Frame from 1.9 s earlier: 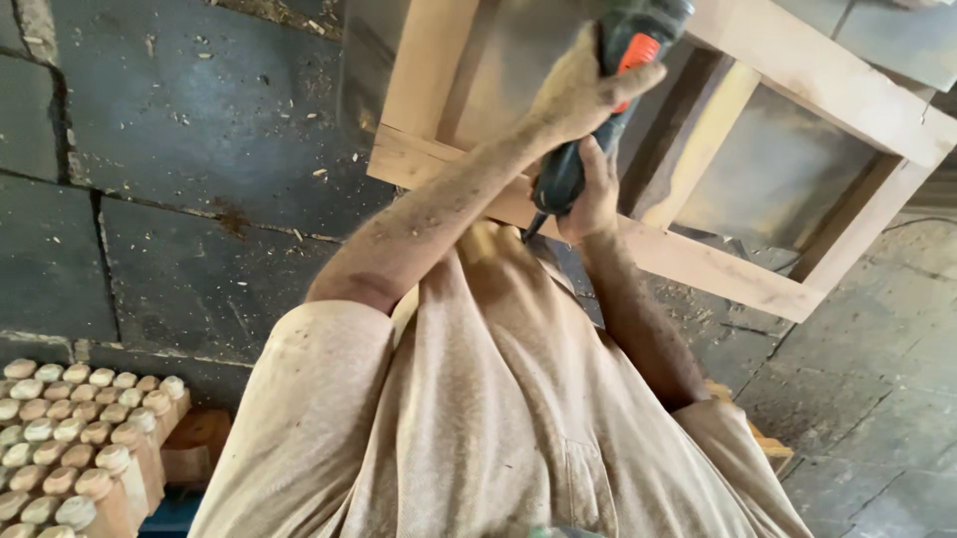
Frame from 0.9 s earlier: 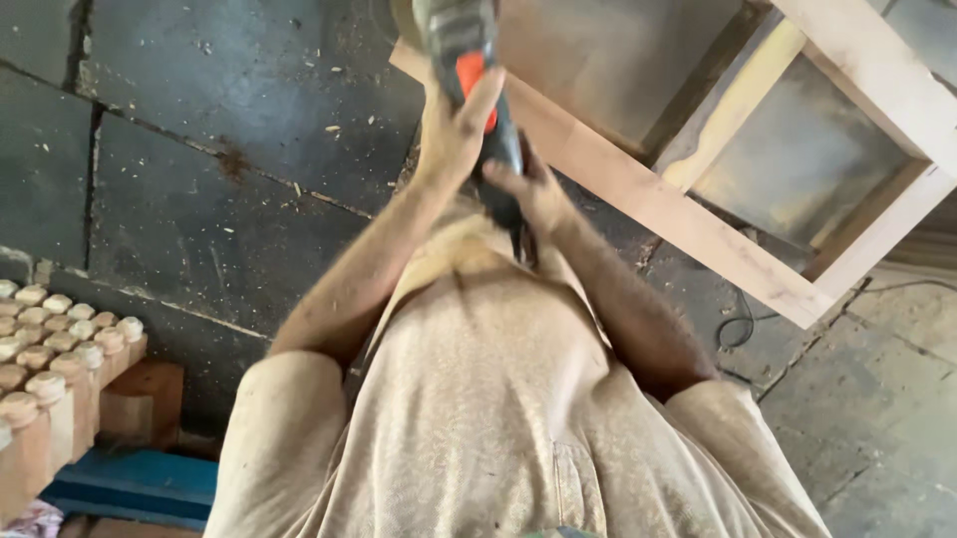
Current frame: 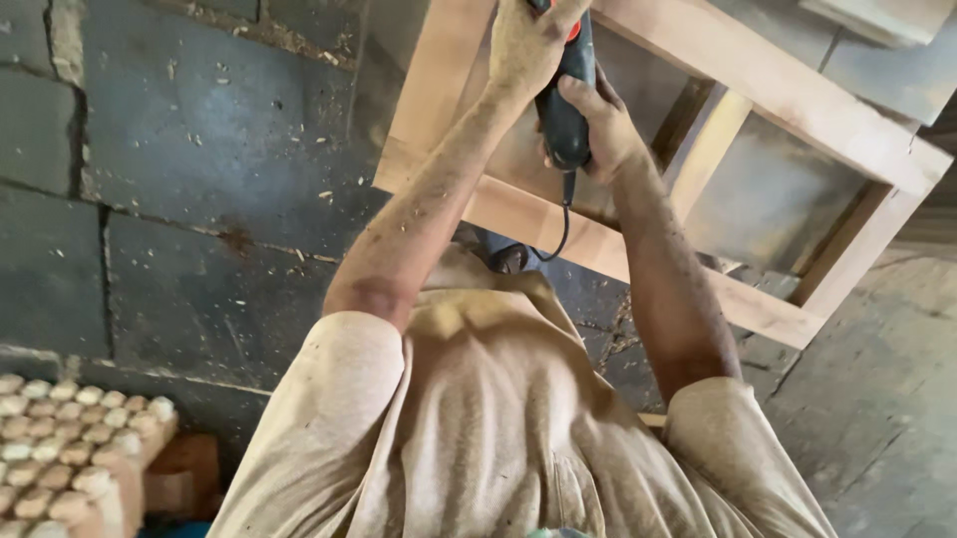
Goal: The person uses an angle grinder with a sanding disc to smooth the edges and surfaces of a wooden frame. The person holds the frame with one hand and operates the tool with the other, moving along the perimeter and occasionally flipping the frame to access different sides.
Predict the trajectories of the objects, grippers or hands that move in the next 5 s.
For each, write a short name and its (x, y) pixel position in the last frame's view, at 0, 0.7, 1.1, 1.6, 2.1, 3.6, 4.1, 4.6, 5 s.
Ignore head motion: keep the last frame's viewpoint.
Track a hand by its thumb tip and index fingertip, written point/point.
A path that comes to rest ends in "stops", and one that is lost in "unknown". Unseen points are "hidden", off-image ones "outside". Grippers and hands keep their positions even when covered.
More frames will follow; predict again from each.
angle grinder with orange switch: (568, 52) (702, 172) (724, 215) (723, 239) (691, 310) (685, 327) (707, 305) (771, 219) (742, 277)
left hand: (579, 4)/outside (742, 144)/(740, 132) (774, 193)/(743, 185) (752, 240)/(711, 194) (731, 334)/(688, 273) (729, 363)/(693, 297) (749, 338)/(714, 279) (817, 201)/(787, 181) (770, 297)/(735, 247)
right hand: (564, 79)/(557, 52) (701, 188)/(693, 169) (714, 239)/(701, 222) (704, 287)/(693, 262) (666, 365)/(661, 330) (664, 388)/(653, 348) (684, 366)/(670, 329) (765, 251)/(746, 227) (720, 333)/(707, 306)

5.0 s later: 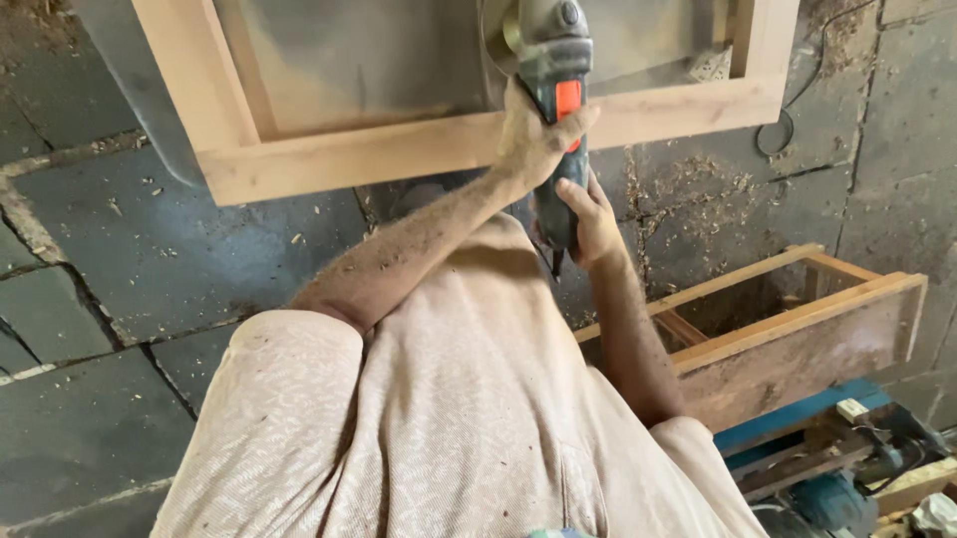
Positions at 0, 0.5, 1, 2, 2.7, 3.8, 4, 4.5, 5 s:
angle grinder with orange switch: (561, 105) (608, 163) (523, 188) (698, 142) (536, 127) (603, 173) (700, 152) (740, 66) outside
left hand: (592, 111)/(544, 73) (639, 176)/(583, 129) (559, 185)/(520, 154) (731, 146)/(687, 94) (560, 121)/(512, 87) (630, 193)/(584, 139) (733, 176)/(688, 116) (771, 76)/(735, 14) outside
right hand: (563, 182)/(554, 157) (601, 235)/(593, 208) (552, 250)/(548, 209) (683, 198)/(671, 175) (548, 195)/(538, 170) (606, 250)/(601, 217) (675, 226)/(670, 196) (712, 134)/(702, 118) (660, 46)/(648, 29)

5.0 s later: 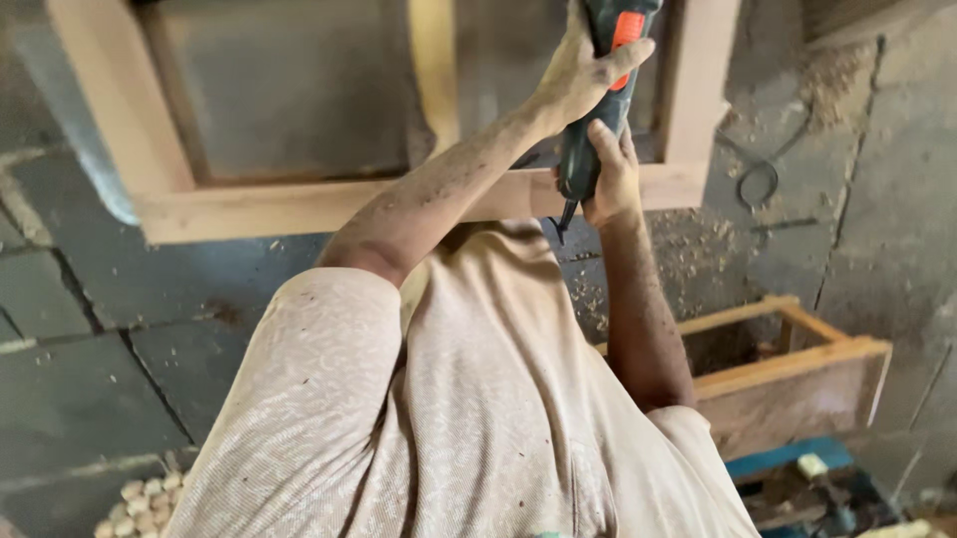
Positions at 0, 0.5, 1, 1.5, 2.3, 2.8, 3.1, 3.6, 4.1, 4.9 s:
angle grinder with orange switch: (615, 60) (291, 28) (119, 58) (360, 26) (534, 9) (164, 24) (112, 32) (448, 50) (647, 121) (730, 378)
left hand: (644, 47)/(608, 3) (295, 6)/outside (83, 15)/(93, 6) (370, 11)/outside (555, 5)/outside outside outside (462, 29)/outside (666, 148)/(648, 37) (728, 424)/(764, 309)
right hand: (593, 124)/(587, 108) (312, 108)/(321, 82) (140, 115)/(164, 80) (369, 104)/(379, 78) (514, 87)/(515, 63) (175, 78)/(198, 48) (129, 91)/(162, 57) (444, 118)/(452, 101) (587, 204)/(596, 161) (659, 414)/(678, 368)

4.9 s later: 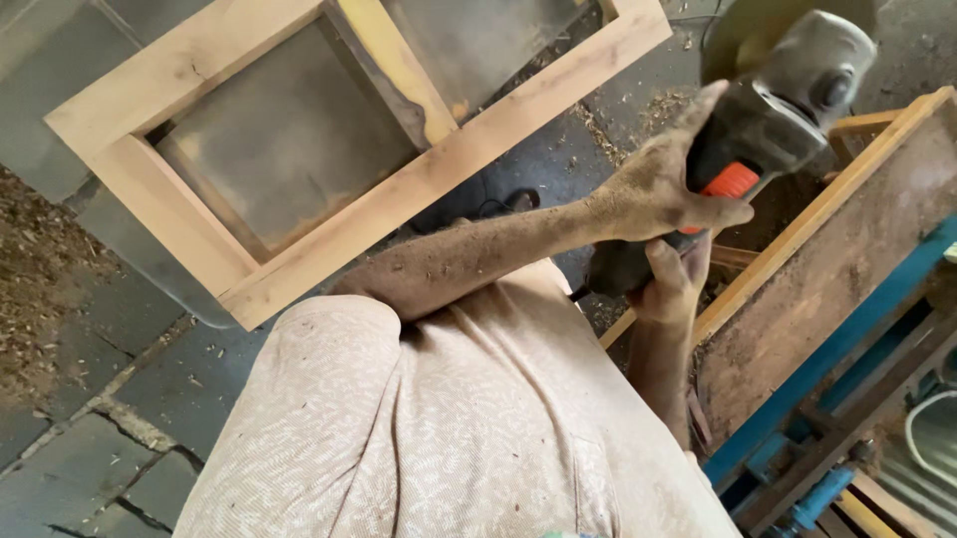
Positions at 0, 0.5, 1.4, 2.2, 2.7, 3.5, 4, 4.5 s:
angle grinder with orange switch: (725, 167) (850, 218) (836, 225) (825, 232) (786, 221) (767, 216) (743, 153) (769, 78)
wooden frame with center crossbar: (389, 67) (389, 67) (290, 114) (216, 168) hidden hidden (139, 3) (82, 11)
left hand: (751, 217)/(726, 76) (812, 286)/(829, 175) (323, 155)/(298, 120) (257, 206)/(230, 142) unknown
right hand: (664, 247)/(670, 194) (764, 279)/(790, 217) (849, 254)/(803, 202) (828, 260)/(788, 209) (798, 239)/(754, 198) (761, 241)/(735, 194) (722, 201)/(708, 158) (752, 129)/(726, 78)

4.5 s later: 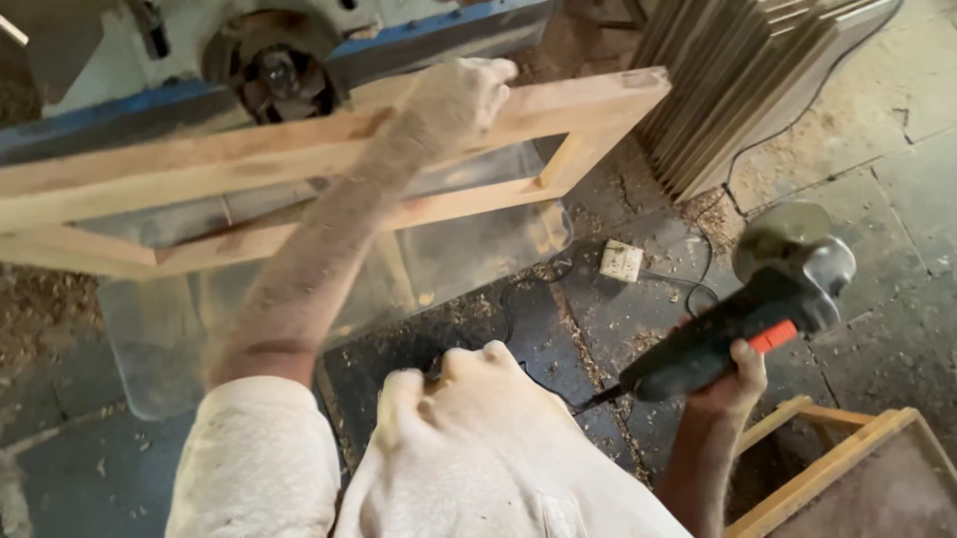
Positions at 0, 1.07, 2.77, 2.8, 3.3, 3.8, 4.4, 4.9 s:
angle grinder with orange switch: (751, 317) (803, 43) (444, 251) (434, 244) (383, 226) (389, 227) (392, 235) (407, 238)
wooden frame with center crossbar: (341, 179) (375, 99) (91, 84) (91, 85) (91, 82) (99, 83) (98, 72) (115, 85)
left hand: (517, 90)/(517, 87) (664, 186)/(666, 87) (277, 159)/(233, 133) (277, 157)/(232, 128) (251, 141)/(203, 89) (253, 146)/(198, 82) (257, 144)/(203, 80) (271, 139)/(226, 96)
right hand: (743, 349)/(720, 311) (764, 65)/(760, 34) (446, 275)/(437, 261) (437, 270)/(429, 258) (379, 242)/(380, 229) (384, 242)/(387, 228) (388, 250)/(391, 238) (401, 255)/(405, 242)

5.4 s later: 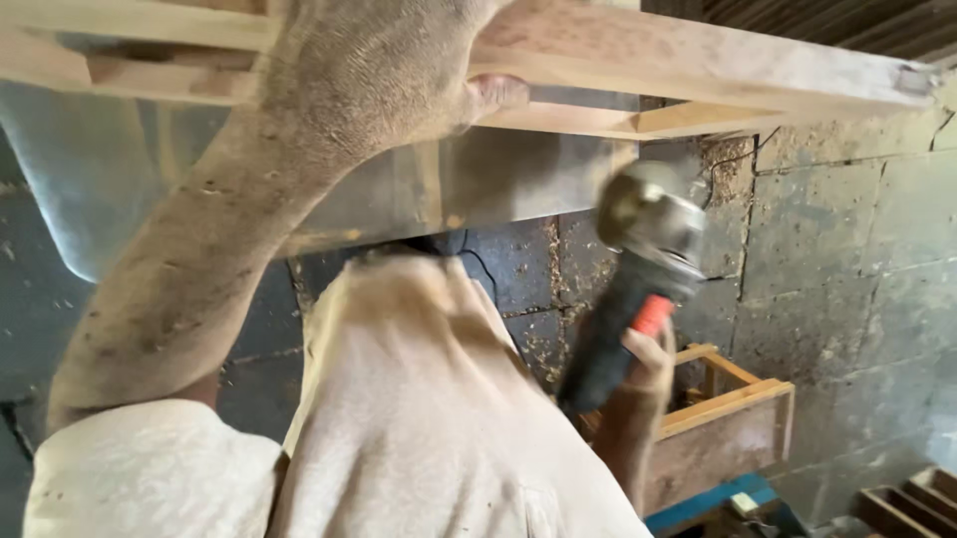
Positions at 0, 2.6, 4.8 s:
angle grinder with orange switch: (639, 291) (486, 155) (529, 147)
right hand: (634, 339)/(619, 297) (472, 206)/(467, 167) (507, 186)/(507, 153)

